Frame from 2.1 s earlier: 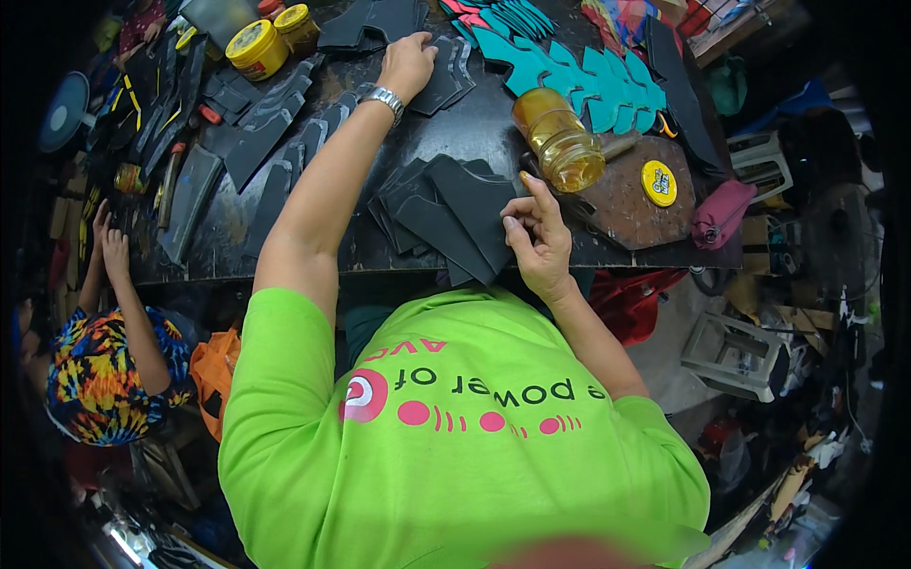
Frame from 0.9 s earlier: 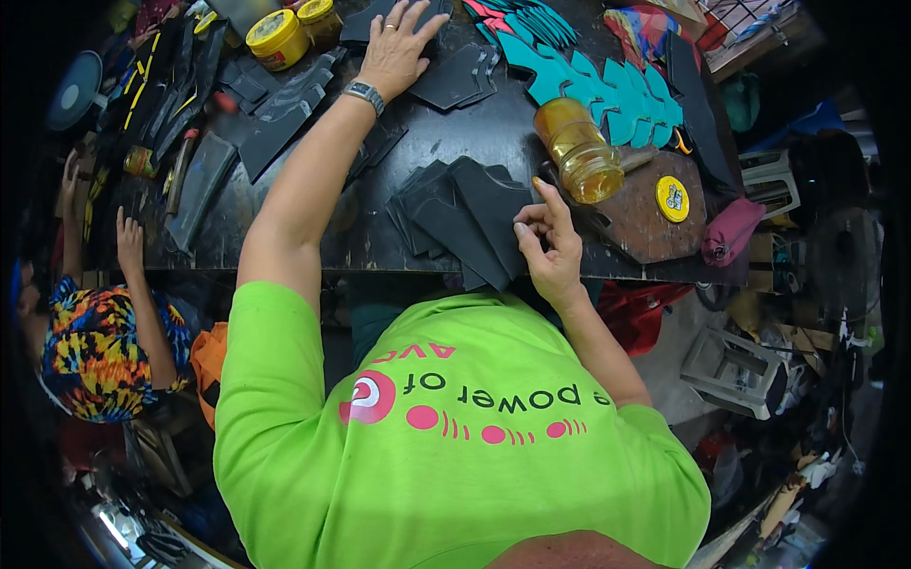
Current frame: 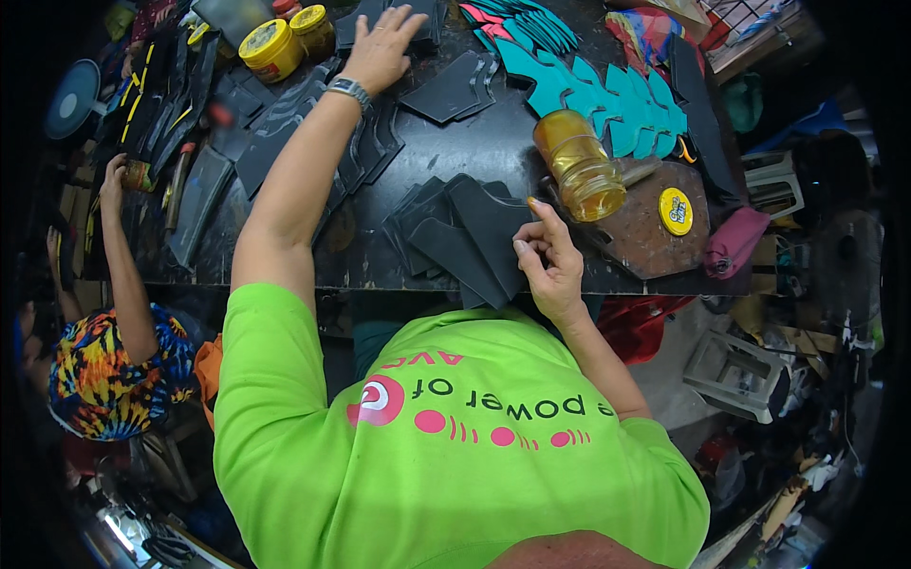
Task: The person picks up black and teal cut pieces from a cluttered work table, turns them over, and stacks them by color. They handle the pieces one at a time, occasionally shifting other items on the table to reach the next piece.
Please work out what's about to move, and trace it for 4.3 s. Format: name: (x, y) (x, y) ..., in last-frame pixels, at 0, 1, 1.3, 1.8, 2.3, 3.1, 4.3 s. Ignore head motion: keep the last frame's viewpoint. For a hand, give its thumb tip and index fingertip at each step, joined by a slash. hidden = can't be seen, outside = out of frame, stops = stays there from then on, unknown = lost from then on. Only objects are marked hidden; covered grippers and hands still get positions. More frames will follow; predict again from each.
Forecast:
fanned row of black cut pieces: (362, 154) (362, 154) (362, 154) (362, 154) (362, 154) (313, 180) (333, 175)
left hand: (398, 57)/(418, 17) (401, 76)/(401, 51) (440, 116)/(439, 87) (442, 103)/(449, 84) (430, 101)/(433, 63) (412, 162)/(411, 132) (401, 157)/(393, 94)

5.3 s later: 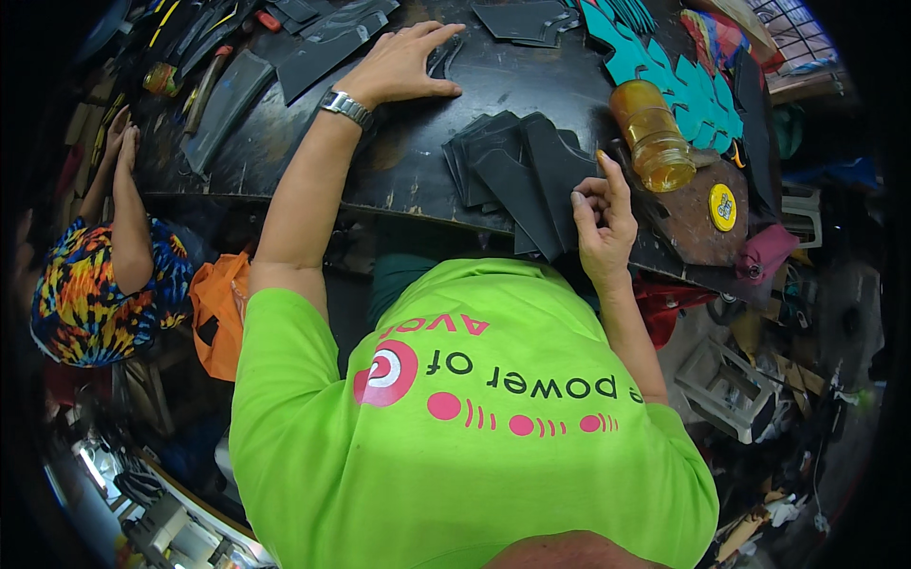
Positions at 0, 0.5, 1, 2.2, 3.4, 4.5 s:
black cut piece: (559, 171) (559, 171) (559, 171) (580, 191) (562, 211) (569, 203)
left hand: (451, 90)/(459, 27) (438, 106)/(440, 35) (511, 129)/(503, 84) (552, 164)/(558, 136) (588, 177)/(597, 169) (578, 158)/(589, 140)
right hand: (575, 198)/(601, 154) (574, 198)/(602, 154) (571, 199)/(601, 153) (645, 235)/(656, 190) (649, 199)/(639, 178) (653, 204)/(643, 179)

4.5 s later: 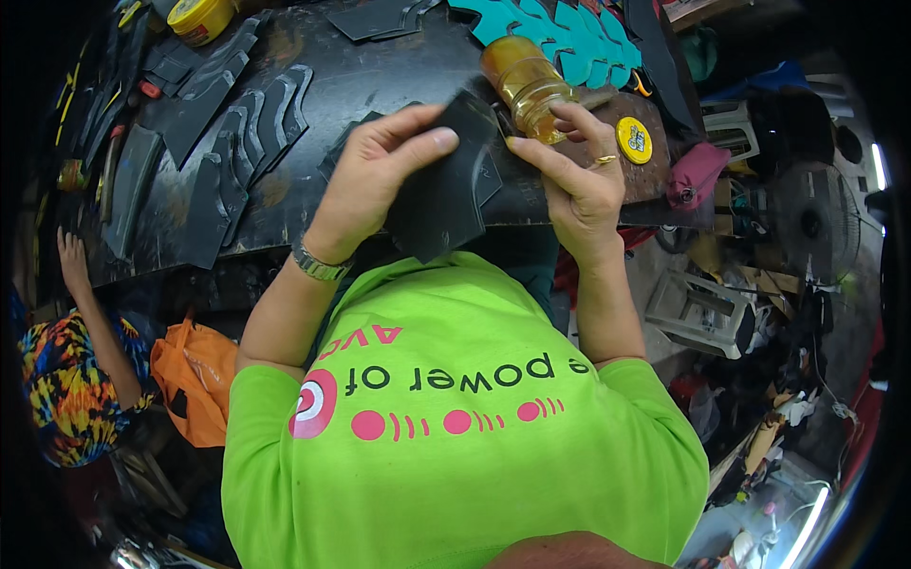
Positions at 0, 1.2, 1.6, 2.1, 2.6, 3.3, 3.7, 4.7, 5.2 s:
black cut piece: (447, 185) (467, 207) (458, 206) (460, 193) (444, 182) (344, 24) (365, 19) (350, 22) (350, 22)
black cut piece: hidden (418, 120) (418, 120) (418, 120) (418, 120) (418, 120) (418, 120) (455, 154) (446, 253)
left hand: (444, 136)/(457, 114) (474, 170)/(483, 160) (458, 154)/(475, 144) (456, 138)/(474, 131) (440, 122)/(461, 117) outside outside (406, 119)/(400, 106) (458, 189)/(472, 161)
right hand: (546, 157)/(522, 135) (541, 169)/(517, 140) (525, 169)/(509, 142) (515, 166)/(498, 140) (500, 197)/(483, 177) (483, 182)/(524, 128) (476, 183)/(511, 126) (546, 180)/(541, 146) (559, 184)/(551, 143)

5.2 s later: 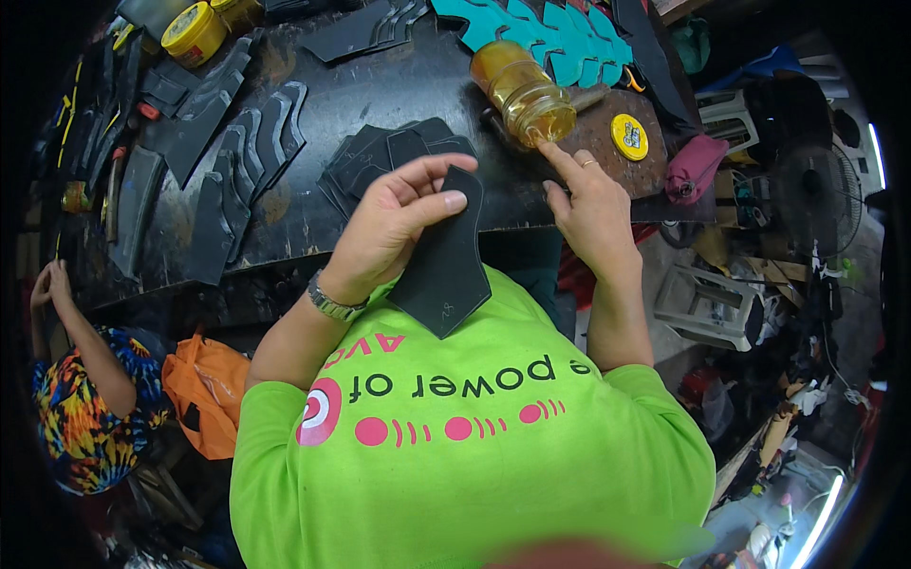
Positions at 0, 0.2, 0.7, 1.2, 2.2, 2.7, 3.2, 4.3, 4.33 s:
black cut piece: (444, 263) (451, 267) (453, 249) (441, 225) (428, 204) (328, 74) (341, 34) (326, 37) (326, 37)
left hand: (455, 198)/(468, 170) (463, 226)/(479, 221) (468, 214)/(481, 190) (446, 187)/(462, 163) (430, 151)/(448, 131) (326, 33)/(329, 17) (352, 4)/outside (387, 213)/(373, 174) (386, 214)/(373, 176)
right hand: (556, 187)/(546, 146) (593, 182)/(578, 156) (519, 179)/(487, 158) (532, 182)/(510, 157) (488, 212)/(464, 195) (498, 195)/(496, 166) (480, 178)/(498, 131) (554, 173)/(540, 136) (554, 174)/(539, 138)

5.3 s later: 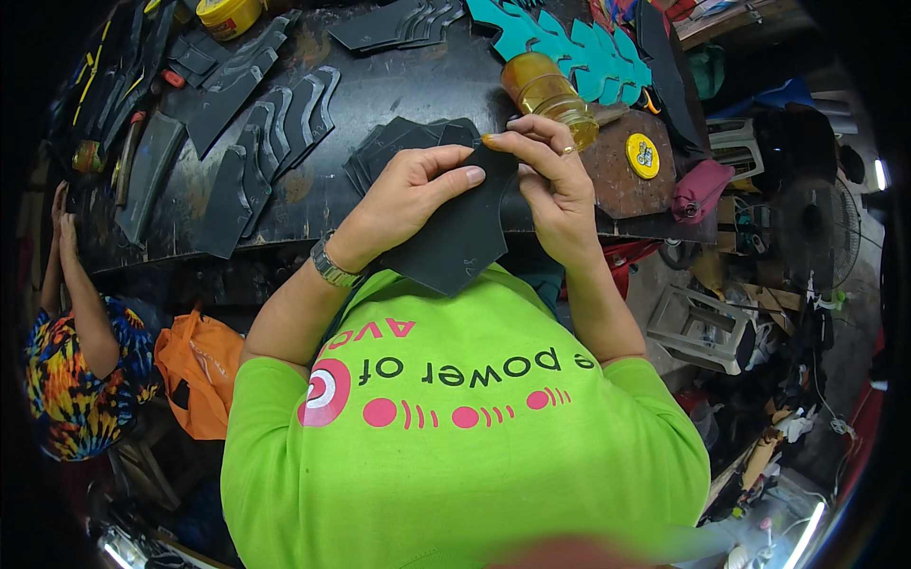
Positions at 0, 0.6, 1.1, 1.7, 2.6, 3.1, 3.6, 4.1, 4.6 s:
black cut piece: (455, 228) (454, 212) (447, 203) (382, 122) (374, 22) (356, 34) stops
black cut piece: (438, 147) (438, 147) (438, 147) (438, 147) (438, 147) (458, 195) (457, 172) (466, 235) (457, 207)
left hand: (479, 173)/(490, 177) (461, 149)/(477, 160) (450, 130)/(468, 142) (379, 54)/(393, 52) (406, 11)/outside (450, 175)/(440, 133) (445, 141)/(439, 130) (490, 185)/(495, 172) (467, 149)/(479, 140)
right hand: (524, 175)/(493, 142) (531, 179)/(522, 146) (510, 190)/(482, 161) (506, 200)/(504, 171) (487, 184)/(495, 142) (580, 182)/(582, 147) (593, 192)/(574, 167) (535, 183)/(503, 152) (539, 181)/(527, 147)

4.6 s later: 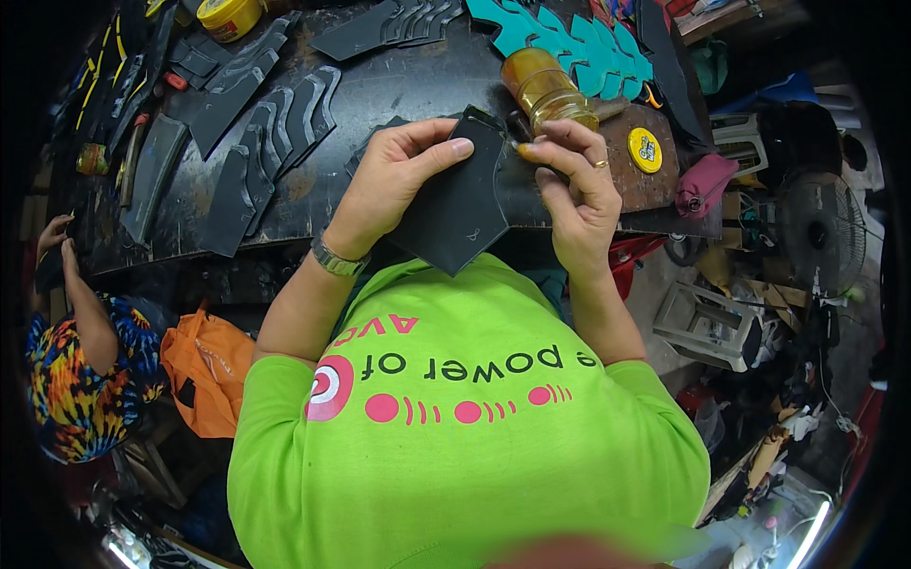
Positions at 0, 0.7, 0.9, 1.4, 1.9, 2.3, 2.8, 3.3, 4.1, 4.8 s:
black cut piece: (457, 202) (452, 189) (447, 180) (325, 42) (353, 32) (341, 36) stops
stack of black and teal cut pieces: (377, 139) (377, 139) (377, 139) (377, 139) (377, 139) (377, 139) (438, 163) (430, 182) (449, 177) (447, 165)
left hand: (467, 145)/(479, 135) (452, 124)/(468, 117) (444, 116)/(459, 109) (345, 0)/outside outside (426, 185)/(427, 103) (417, 198)/(433, 132) (419, 203)/(402, 140) (433, 174)/(422, 121) (427, 150)/(413, 99)
right hand: (539, 176)/(526, 141) (510, 197)/(485, 168) (508, 204)/(488, 181) (495, 183)/(513, 134) (487, 184)/(504, 136) (494, 180)/(521, 129) (472, 180)/(500, 107) (465, 194)/(476, 126) (559, 200)/(570, 145) (492, 186)/(544, 97)

